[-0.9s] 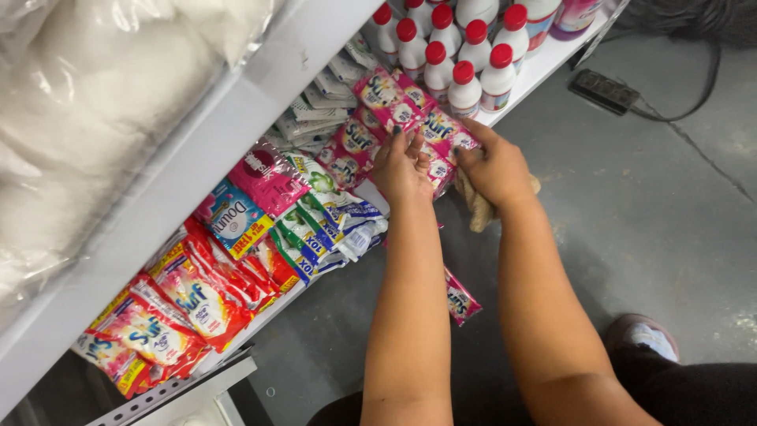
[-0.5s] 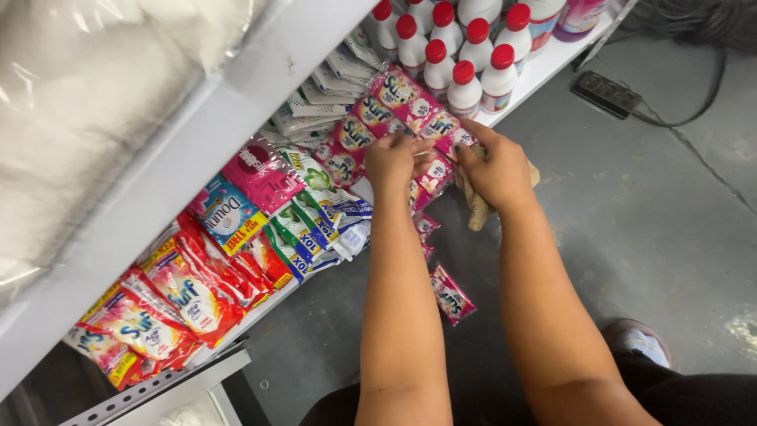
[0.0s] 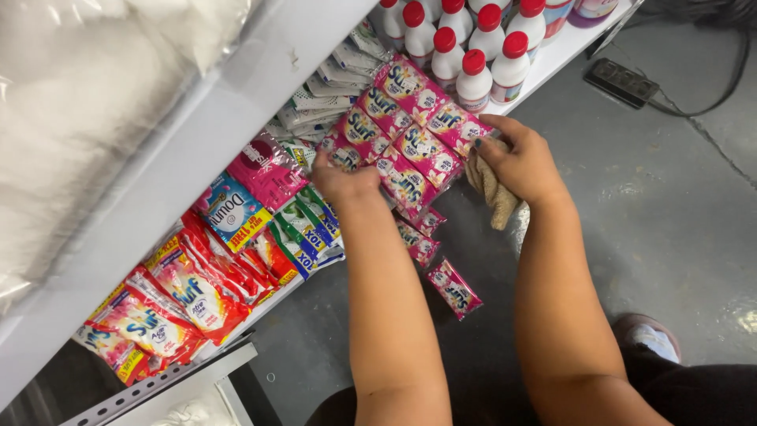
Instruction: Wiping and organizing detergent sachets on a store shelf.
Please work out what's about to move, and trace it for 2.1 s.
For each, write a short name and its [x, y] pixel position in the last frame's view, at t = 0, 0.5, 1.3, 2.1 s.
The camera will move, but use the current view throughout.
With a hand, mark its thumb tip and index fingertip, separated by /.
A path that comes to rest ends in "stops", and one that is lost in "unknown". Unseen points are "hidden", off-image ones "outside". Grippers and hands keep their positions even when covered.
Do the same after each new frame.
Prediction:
pink Surf sachet strip: [400, 130] [397, 127] [391, 125] [407, 116]
beige wiping cloth: [493, 189] [492, 189] [485, 189] [476, 195]
left hand: [318, 146]/[332, 138] [302, 143]/[323, 144] [294, 148]/[332, 149] [373, 123]/[361, 132]
right hand: [478, 147]/[481, 120] [481, 145]/[485, 124] [479, 148]/[486, 120] [463, 153]/[475, 116]

